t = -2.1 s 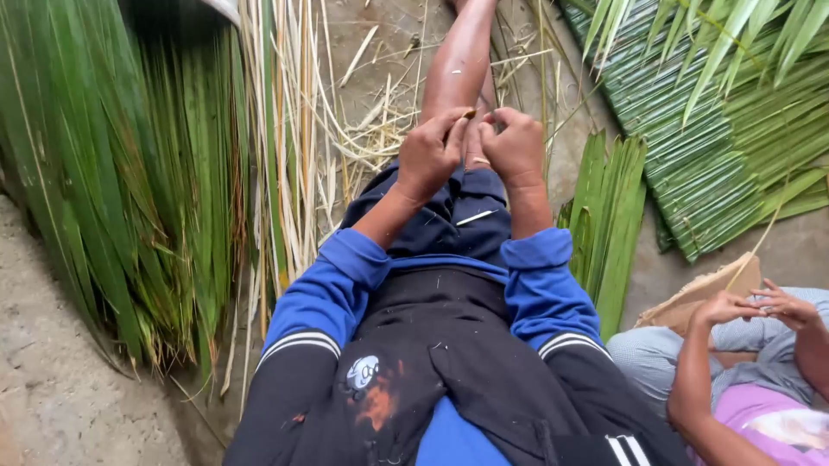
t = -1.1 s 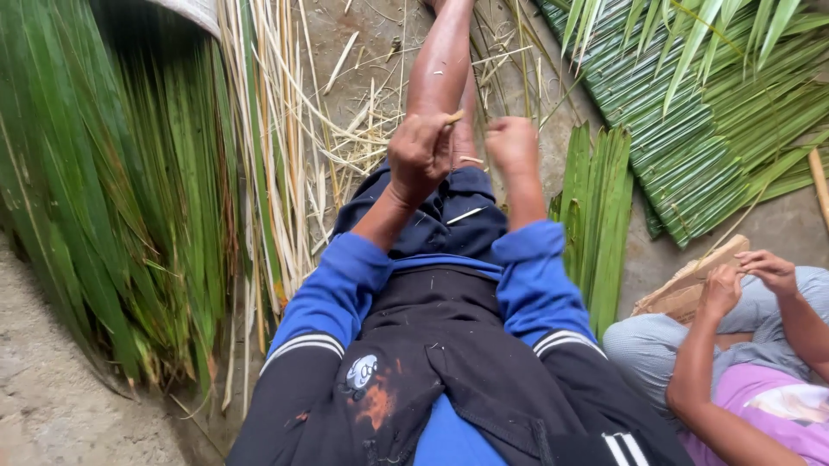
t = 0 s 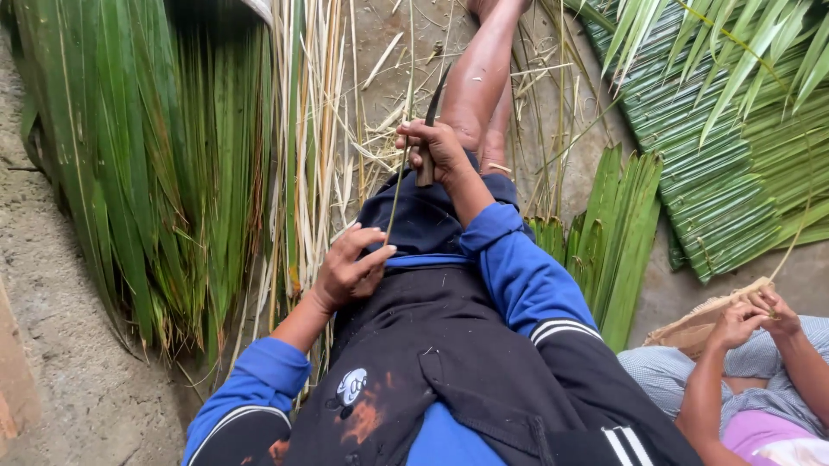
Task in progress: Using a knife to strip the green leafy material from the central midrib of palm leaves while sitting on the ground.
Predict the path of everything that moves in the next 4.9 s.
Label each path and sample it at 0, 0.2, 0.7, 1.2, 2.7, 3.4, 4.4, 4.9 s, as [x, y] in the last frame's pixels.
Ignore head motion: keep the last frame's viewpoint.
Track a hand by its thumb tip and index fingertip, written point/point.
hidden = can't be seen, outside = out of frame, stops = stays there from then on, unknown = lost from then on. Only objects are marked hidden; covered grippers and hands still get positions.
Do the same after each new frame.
small knife with wooden handle: [427, 129] [421, 131] [406, 142] [416, 138] [433, 131] [430, 147] [496, 141] [509, 148]
long thin palm midrib strip: [403, 162] [396, 168] [380, 168] [383, 170] [396, 167] [399, 170] [467, 87] [490, 110]
left hand: [383, 258]/[395, 247] [370, 276]/[383, 245] [356, 245]/[356, 222] [299, 361]/[295, 354] [292, 363]/[291, 362] [353, 113]/[364, 107] [463, 92]/[474, 81] [477, 120]/[490, 116]
right hand: [405, 126]/[404, 129] [396, 132]/[404, 134] [382, 137]/[387, 140] [398, 132]/[412, 134] [417, 119]/[418, 122] [415, 141]/[402, 133] [506, 121]/[491, 123] [507, 126]/[510, 94]

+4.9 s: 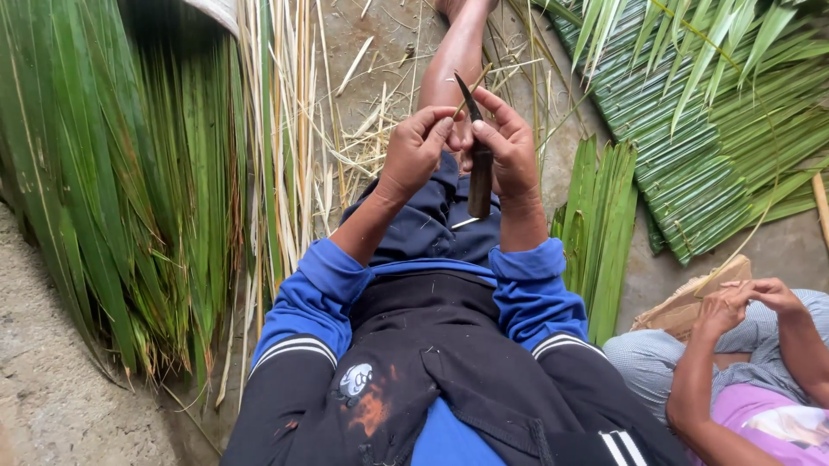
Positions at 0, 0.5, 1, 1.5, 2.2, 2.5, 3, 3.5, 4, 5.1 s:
small knife with wooden handle: [481, 145] [483, 155] [492, 157] [590, 134] [484, 170] [493, 171] [578, 151] [494, 173] [501, 175] [513, 164]
long thin palm midrib strip: [459, 109] [461, 119] [468, 129] [441, 150] [467, 137] [475, 140] [449, 143] [480, 134] [485, 142] [485, 129]
left hand: [446, 119]/[459, 114] [455, 119]/[463, 119] [464, 130]/[469, 132] [431, 160]/[438, 164] [464, 145]/[467, 144] [468, 148]/[468, 148] [443, 153]/[445, 158] [467, 137]/[473, 154] [475, 142]/[478, 158] [474, 137]/[477, 130]
right hand: [477, 124]/[477, 92] [477, 134]/[472, 105] [482, 139]/[474, 114] [600, 87]/[604, 52] [468, 151]/[458, 130] [481, 149]/[474, 131] [585, 110]/[580, 82] [488, 149]/[484, 123] [492, 151]/[484, 131] [511, 140]/[501, 114]

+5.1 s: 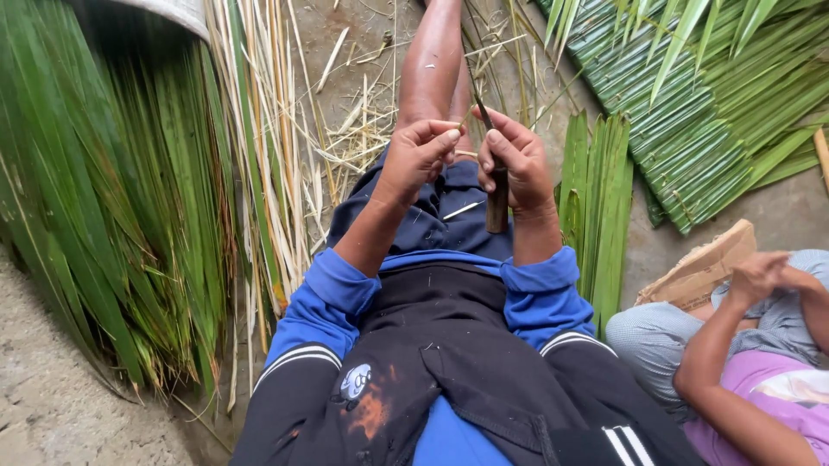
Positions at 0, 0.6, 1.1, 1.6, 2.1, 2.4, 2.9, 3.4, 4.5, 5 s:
small knife with wooden handle: [496, 158] [493, 173] [511, 162] [560, 150] [487, 164] [484, 184] [487, 164] [504, 157] [491, 161] [496, 163]
long thin palm midrib strip: [465, 124] [472, 143] [476, 140] [471, 152] [442, 126] [446, 125] [477, 138] [479, 146] [478, 137] [479, 139]
left hand: [454, 133]/[457, 126] [473, 147]/[474, 141] [473, 150]/[477, 140] [462, 160]/[471, 158] [436, 130]/[441, 125] [442, 128]/[448, 123] [469, 135]/[475, 139] [467, 145]/[474, 149] [474, 138]/[479, 135] [475, 143]/[478, 141]
right hand: [492, 134]/[479, 108] [482, 150]/[474, 125] [503, 132]/[501, 114] [582, 92]/[571, 75] [495, 152]/[483, 145] [494, 164]/[476, 173] [483, 148]/[471, 123] [504, 141]/[495, 127] [487, 142]/[475, 115] [494, 141]/[482, 120]

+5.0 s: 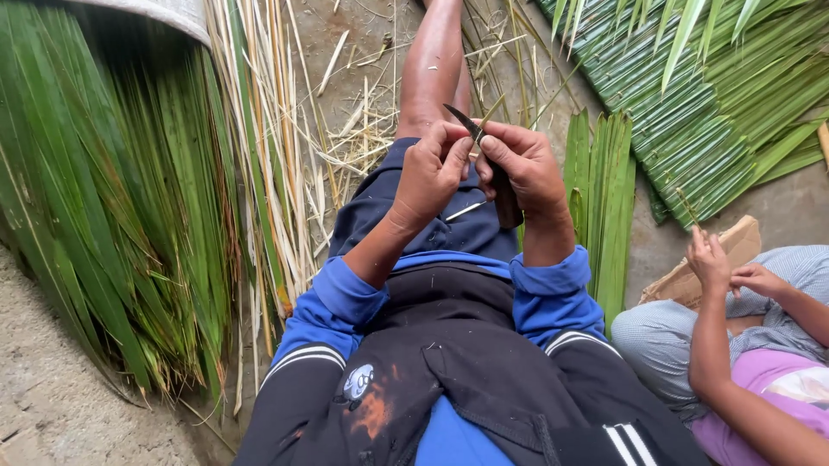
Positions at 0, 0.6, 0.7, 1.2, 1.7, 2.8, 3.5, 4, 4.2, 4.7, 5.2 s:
small knife with wooden handle: [492, 160] [496, 163] [497, 163] [499, 158] [504, 154] [505, 154] [502, 157] [503, 157] [506, 157] [525, 169] [514, 172]
long thin palm midrib strip: [475, 137] [480, 141] [480, 139] [479, 138] [477, 138] [493, 115] [499, 113] [497, 116] [500, 119] [505, 151] [493, 123]
left hand: [471, 140]/[474, 139] [475, 144]/[472, 141] [475, 144]/[471, 140] [477, 144]/[476, 139] [470, 144]/[474, 143] [485, 109]/[489, 99] [494, 113]/[493, 105] [494, 118]/[496, 110] [494, 122]/[497, 116] [502, 157]/[510, 154] [486, 130]/[489, 128]
right hand: [490, 139]/[478, 118] [492, 143]/[482, 118] [491, 143]/[481, 119] [499, 136]/[489, 119] [499, 137]/[488, 111] [506, 128]/[507, 87] [502, 133]/[506, 88] [503, 132]/[501, 96] [506, 132]/[501, 104] [547, 101]/[527, 91] [506, 141]/[510, 95]

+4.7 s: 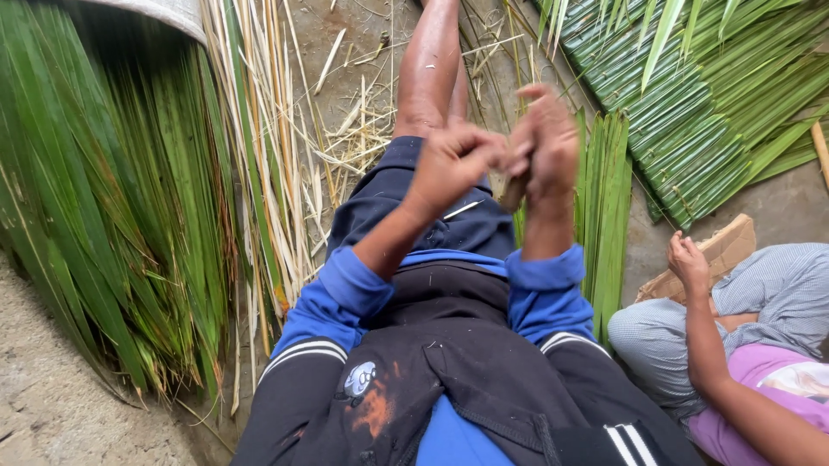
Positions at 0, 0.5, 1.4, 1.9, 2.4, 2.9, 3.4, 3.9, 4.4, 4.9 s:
small knife with wooden handle: [521, 168] [509, 171] [488, 168] [490, 168] [540, 150] [488, 174] [491, 175] [488, 171] [529, 172] [515, 154]
long thin palm midrib strip: [500, 150] [488, 123] [476, 134] [478, 140] [467, 131] [474, 129] [475, 132] [479, 132] [476, 136] [475, 151]
left hand: [497, 156]/[505, 153] [480, 130]/[484, 128] [475, 129]/[478, 134] [476, 131]/[474, 139] [462, 134]/[466, 136] [470, 128]/[475, 126] [474, 132]/[480, 130] [473, 132]/[478, 127] [475, 142]/[478, 131] [469, 161]/[470, 150]
right hand: [541, 99]/[521, 89] [501, 140]/[505, 94] [483, 151]/[481, 111] [487, 149]/[475, 121] [541, 108]/[540, 70] [483, 152]/[484, 111] [480, 154]/[479, 113] [483, 145]/[479, 116] [534, 131]/[526, 101] [500, 131]/[498, 130]

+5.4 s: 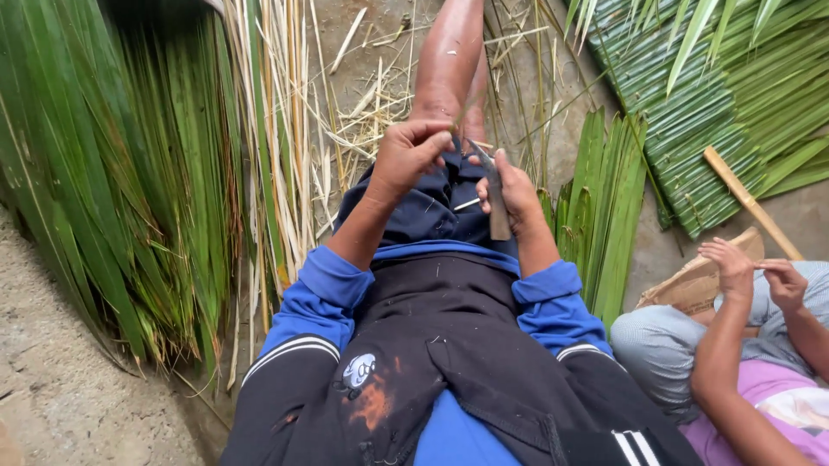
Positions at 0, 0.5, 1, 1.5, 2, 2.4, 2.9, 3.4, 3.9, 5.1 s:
small knife with wooden handle: [492, 181] [477, 181] [494, 169] [422, 205] [518, 105] [535, 78] [528, 99] [525, 117] [523, 133] [526, 141]
long thin palm midrib strip: [456, 127] [455, 80] [434, 90] [427, 154] [433, 164] [494, 106] [507, 112] [509, 128] [503, 146] [507, 153]
left hand: [447, 135]/[451, 124] [446, 99]/[455, 79] [450, 62]/[460, 45] [457, 15]/outside [478, 71]/[493, 37] [491, 101]/[506, 79] [492, 121]/[504, 101] [489, 142]/[506, 122] [490, 149]/[502, 133] [492, 155]/[505, 139]
right hand: [502, 151]/[473, 162] [475, 169]/[468, 177] [487, 160]/[481, 167] [410, 192]/[402, 190] [518, 89]/[506, 106] [522, 94]/[521, 98] [505, 119]/[523, 108] [500, 139]/[528, 136] [503, 147]/[527, 154] [507, 162]/[534, 151]

